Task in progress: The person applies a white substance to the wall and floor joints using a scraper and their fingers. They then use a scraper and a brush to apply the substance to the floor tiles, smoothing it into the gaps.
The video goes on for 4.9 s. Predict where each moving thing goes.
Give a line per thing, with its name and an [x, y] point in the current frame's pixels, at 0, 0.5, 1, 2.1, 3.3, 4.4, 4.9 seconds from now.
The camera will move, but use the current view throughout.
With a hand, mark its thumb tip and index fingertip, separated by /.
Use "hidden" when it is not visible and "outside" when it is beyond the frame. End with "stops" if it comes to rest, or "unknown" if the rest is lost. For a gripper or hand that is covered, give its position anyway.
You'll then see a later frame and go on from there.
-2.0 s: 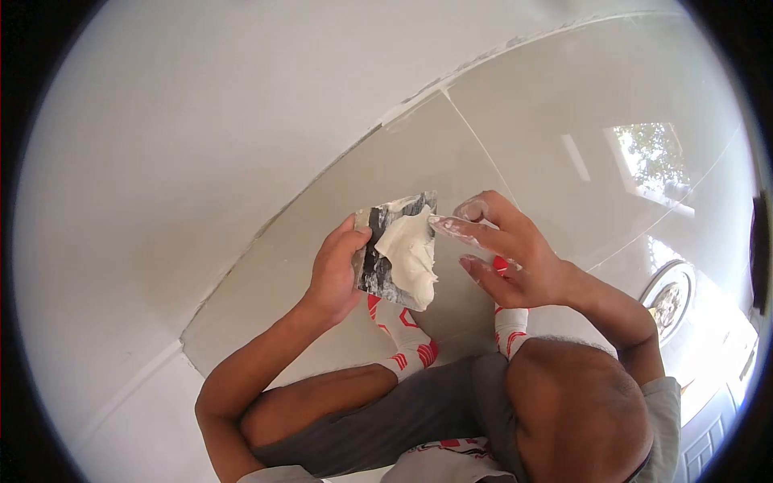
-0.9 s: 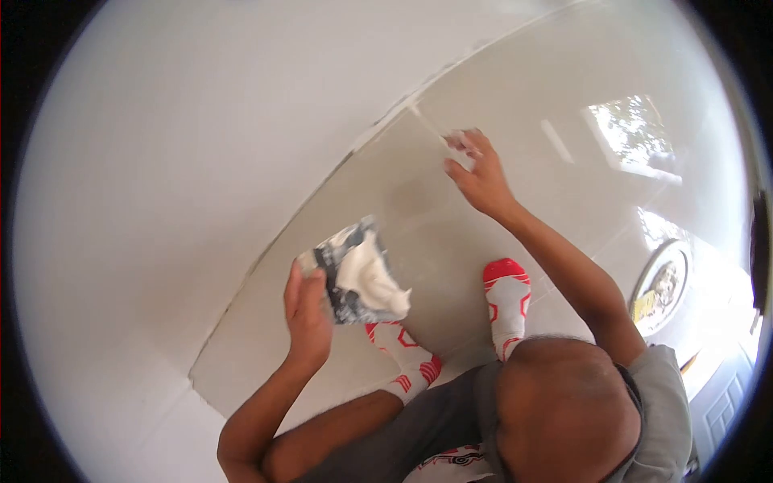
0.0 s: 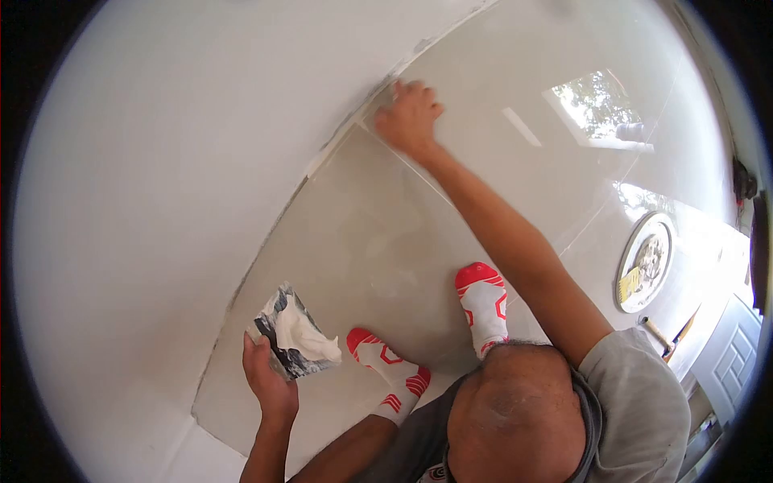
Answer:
metal scraper loaded with white putty: [291, 334] [295, 337] [318, 343] [339, 348] [321, 308] [360, 319] [358, 313]
left hand: [261, 340]/[257, 320] [260, 343]/[259, 321] [278, 338]/[290, 315] [302, 345]/[286, 315] [286, 300]/[283, 268] [323, 307]/[339, 290] [319, 303]/[327, 273]
right hand: [385, 113]/[397, 85] [366, 136]/[373, 107] [385, 304]/[329, 276] [390, 366]/[375, 366] [641, 215]/[654, 220] [445, 296]/[404, 286] [436, 293]/[393, 296]

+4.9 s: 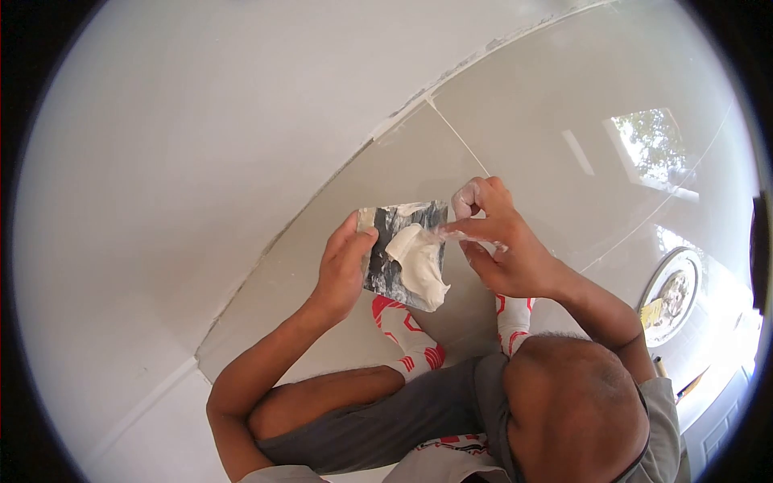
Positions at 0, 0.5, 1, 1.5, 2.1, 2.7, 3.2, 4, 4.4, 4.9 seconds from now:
metal scraper loaded with white putty: [403, 252] [395, 245] [343, 242] [331, 249] [319, 268] [341, 294] [362, 280] [355, 282] [347, 287] [321, 304]
left hand: [371, 232]/[383, 212] [365, 227]/[379, 208] [321, 232]/[336, 219] [309, 240]/[322, 229] [295, 261]/[309, 249] [316, 276]/[334, 266] [324, 269]/[338, 250] [317, 270]/[329, 258] [304, 282]/[302, 271] [286, 296]/[292, 284]
right hand: [480, 242]/[443, 231] [475, 231]/[441, 220] [511, 79]/[516, 64] [484, 81]/[490, 62] [483, 82]/[489, 63] [405, 304]/[358, 281] [426, 281]/[383, 259] [439, 267]/[391, 261] [454, 229]/[414, 219] [487, 81]/[450, 83]

